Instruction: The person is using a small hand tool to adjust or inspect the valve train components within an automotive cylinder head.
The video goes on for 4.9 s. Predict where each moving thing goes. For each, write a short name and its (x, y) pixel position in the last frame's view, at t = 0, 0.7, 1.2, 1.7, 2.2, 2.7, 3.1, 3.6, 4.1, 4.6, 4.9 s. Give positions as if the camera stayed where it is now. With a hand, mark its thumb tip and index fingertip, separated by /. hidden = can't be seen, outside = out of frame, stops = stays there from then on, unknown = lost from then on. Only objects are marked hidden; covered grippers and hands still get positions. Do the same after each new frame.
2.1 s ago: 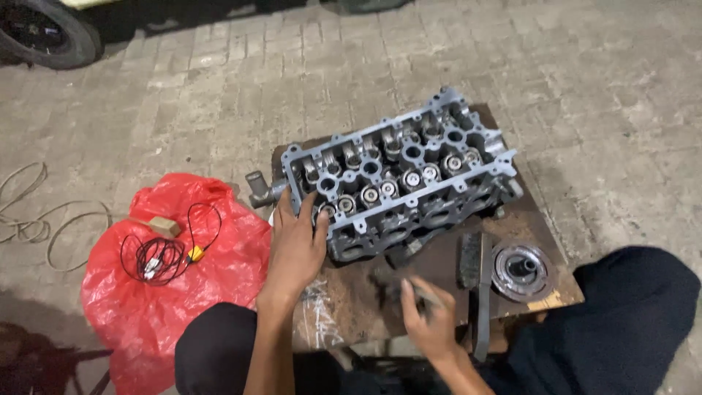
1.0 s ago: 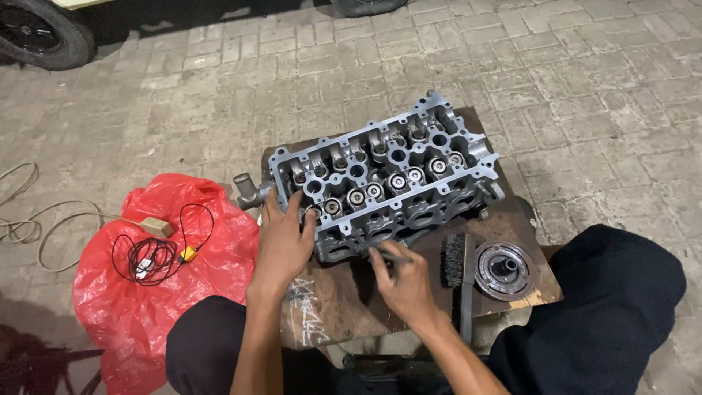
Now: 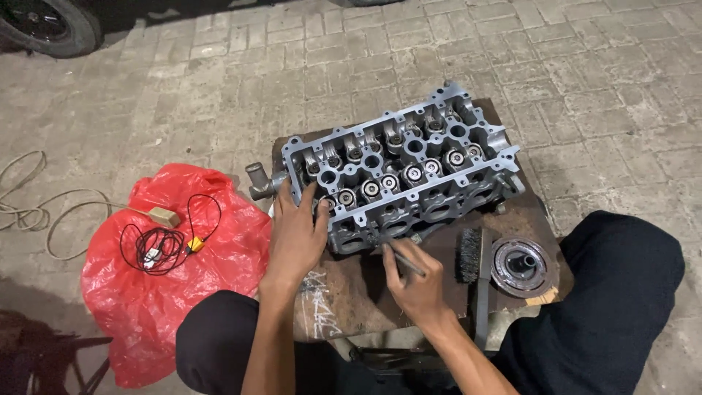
slim metal hand tool: (403, 259) (409, 257) (388, 281) (373, 274) (366, 262) (368, 280) (360, 278) (379, 270) (370, 278) (358, 264) (364, 275)
right hand: (387, 250)/(384, 243) (391, 250)/(387, 243) (375, 273)/(371, 254) (362, 260)/(362, 264) (355, 255)/(357, 257) (354, 265)/(355, 264) (347, 260)/(351, 271) (360, 254)/(361, 268) (354, 263)/(356, 269) (345, 252)/(346, 257) (348, 259)/(350, 266)

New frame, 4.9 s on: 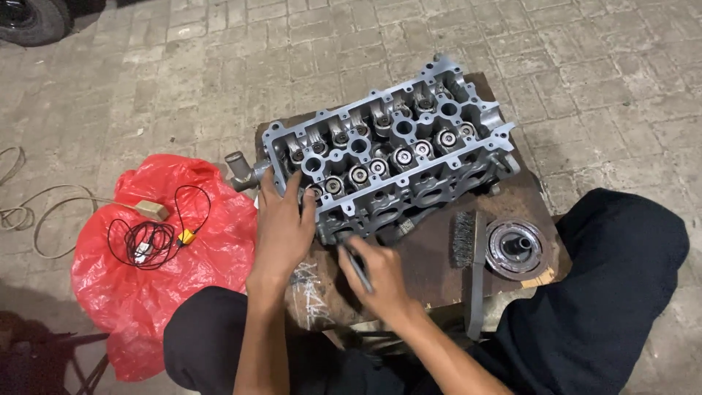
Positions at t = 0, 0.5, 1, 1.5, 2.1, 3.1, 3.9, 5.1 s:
slim metal hand tool: (356, 267) (355, 263) (360, 276) (379, 279) (374, 260) (357, 258) (361, 262) (406, 289)
right hand: (340, 251)/(342, 257) (344, 253)/(342, 245) (348, 265)/(344, 257) (365, 277)/(364, 262) (361, 259)/(358, 246) (348, 256)/(347, 237) (357, 262)/(350, 241) (403, 298)/(390, 275)

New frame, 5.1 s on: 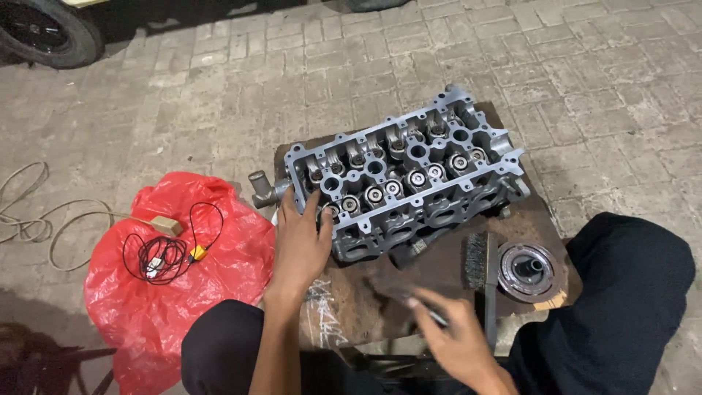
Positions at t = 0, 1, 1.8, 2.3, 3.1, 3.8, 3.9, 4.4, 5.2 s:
slim metal hand tool: (417, 303) (432, 304) (432, 304) (432, 304) (432, 304) (386, 296) (381, 290) (389, 257) (378, 278)
dark wire brush: (489, 286) (487, 283) (438, 285) (500, 270) (483, 265) stops
right hand: (413, 313)/(401, 290) (477, 340)/(496, 295) (455, 329)/(457, 300) (510, 319)/(516, 291) (426, 369)/(414, 327) (382, 308)/(379, 289) (376, 301)/(372, 279) (379, 241)/(371, 250) (367, 275)/(362, 261)

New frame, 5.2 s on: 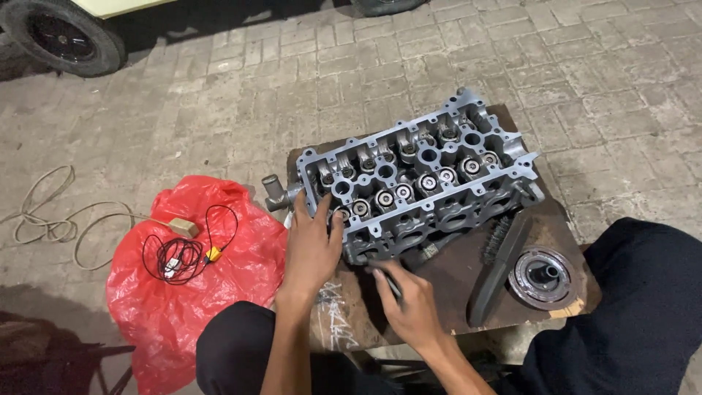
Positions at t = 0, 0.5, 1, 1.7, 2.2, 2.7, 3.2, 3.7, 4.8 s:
slim metal hand tool: (388, 281) (385, 280) (371, 271) (383, 280) (390, 293) (392, 288) (385, 282) (373, 279) (412, 288)
right hand: (377, 278)/(372, 263) (380, 282)/(383, 266) (368, 271)/(365, 256) (382, 282)/(377, 263) (397, 307)/(382, 276) (400, 304)/(387, 278) (386, 292)/(376, 269) (369, 283)/(370, 264) (407, 292)/(401, 275)

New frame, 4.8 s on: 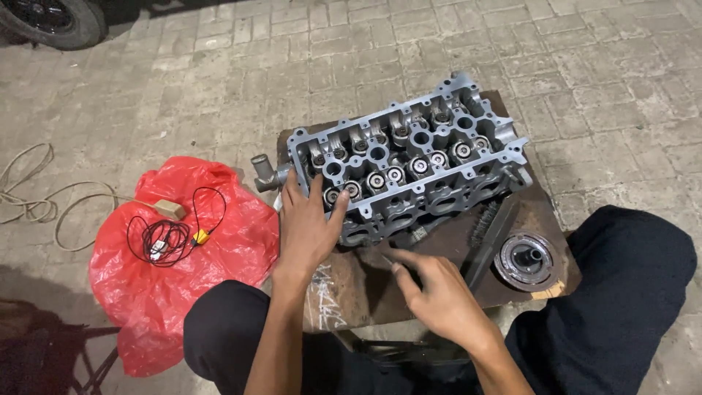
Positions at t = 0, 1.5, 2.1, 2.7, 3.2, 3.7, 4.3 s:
slim metal hand tool: (404, 270) (373, 270) (367, 263) (363, 272) (357, 258) (367, 285) (369, 262)
right hand: (399, 273)/(394, 257) (370, 278)/(366, 253) (364, 262)/(360, 250) (361, 278)/(360, 258) (351, 255)/(349, 251) (364, 292)/(358, 281) (365, 264)/(363, 253)

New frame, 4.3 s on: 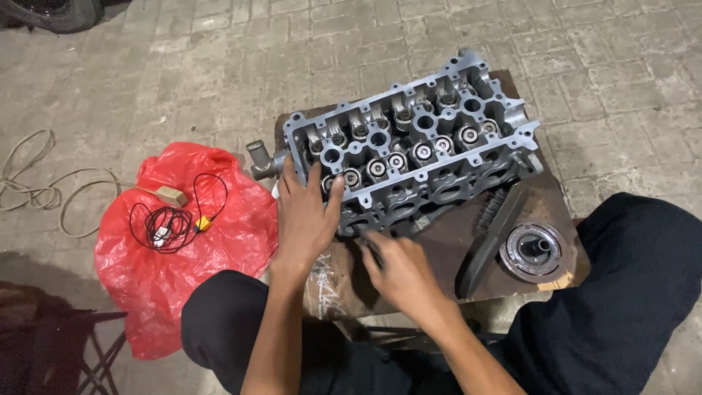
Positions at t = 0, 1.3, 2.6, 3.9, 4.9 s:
slim metal hand tool: (373, 251) (380, 263) (369, 245) (413, 251) (378, 271)
right hand: (369, 254)/(367, 242) (384, 272)/(378, 249) (371, 248)/(367, 234) (408, 267)/(397, 253) (368, 260)/(365, 264)

